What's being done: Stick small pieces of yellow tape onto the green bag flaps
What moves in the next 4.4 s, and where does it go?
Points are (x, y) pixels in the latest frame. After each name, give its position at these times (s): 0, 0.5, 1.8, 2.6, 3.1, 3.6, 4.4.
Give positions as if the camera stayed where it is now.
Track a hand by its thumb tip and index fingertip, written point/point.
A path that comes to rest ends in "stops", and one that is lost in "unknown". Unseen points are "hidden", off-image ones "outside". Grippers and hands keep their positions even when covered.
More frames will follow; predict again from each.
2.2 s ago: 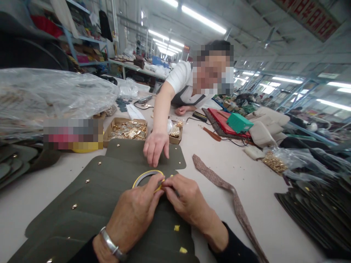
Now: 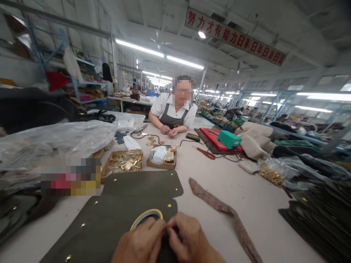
thin yellow tape roll: (146, 224) (149, 218) (143, 220) (142, 219) (143, 219) (142, 220) (145, 208)
small piece of yellow tape: hidden (176, 202) (175, 191) (175, 189) (174, 188) hidden hidden
left hand: (155, 231)/(161, 237) (160, 230)/(165, 233) (155, 229)/(159, 236) (155, 228)/(158, 235) (156, 228)/(159, 235) (156, 228)/(159, 235) (151, 215)/(153, 204)
right hand: (173, 232)/(168, 235) (177, 201)/(178, 206) (176, 189)/(176, 185) (179, 189)/(178, 192) (177, 190)/(177, 193) (178, 186)/(178, 189) (182, 192)/(172, 189)

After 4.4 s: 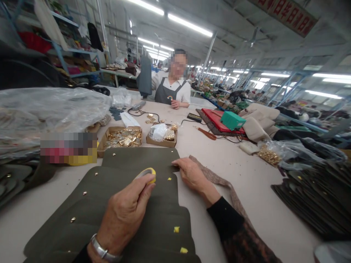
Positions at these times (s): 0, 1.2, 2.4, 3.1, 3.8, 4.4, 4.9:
thin yellow tape roll: (145, 180) (145, 186) (143, 188) (143, 188) (143, 188) (140, 189) (142, 187)
small piece of yellow tape: hidden (157, 187) (176, 164) (176, 164) (176, 164) (173, 166) hidden
left hand: (152, 186)/(154, 176) (156, 191)/(158, 176) (156, 198)/(158, 201) stops
right hand: (183, 167)/(173, 165) (163, 188)/(159, 191) (179, 163)/(175, 163) (178, 165)/(175, 164) (179, 164)/(176, 162) (178, 164)/(176, 165) (175, 167)/(177, 164)

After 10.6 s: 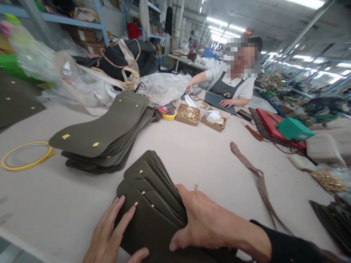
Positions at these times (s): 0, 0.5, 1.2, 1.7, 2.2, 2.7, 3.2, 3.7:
stack of green bag flaps: (159, 216) (201, 202) (209, 166) (205, 163) (204, 160) (207, 164) (202, 144) (199, 134)
right hand: (175, 253)/(173, 204) (224, 209)/(209, 170) (236, 219)/(236, 226) (283, 167)/(260, 157) (281, 173)/(248, 158) (230, 183)/(254, 170) (227, 151)/(239, 142) (223, 136)/(231, 129)

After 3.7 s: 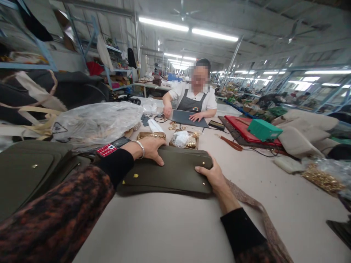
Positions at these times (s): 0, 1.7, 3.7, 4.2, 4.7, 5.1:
stack of green bag flaps: (167, 172) (166, 176) (149, 213) stops
stack of green bag flaps: (33, 175) (33, 175) (45, 192) (42, 212) (39, 234) (42, 235)
left hand: (163, 166)/(166, 146) (125, 207)/(121, 178) unknown
right hand: (197, 166)/(206, 151) (195, 169)/(206, 151) outside/(32, 205) unknown

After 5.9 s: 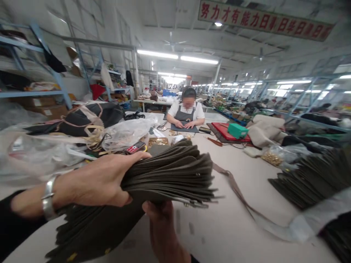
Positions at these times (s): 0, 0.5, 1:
stack of green bag flaps: (137, 197) (176, 188) (177, 188)
left hand: (129, 196)/(149, 162) (175, 184)/(185, 164) (175, 192)/(188, 173)
right hand: (144, 204)/(150, 185) (195, 222)/(191, 223) unknown

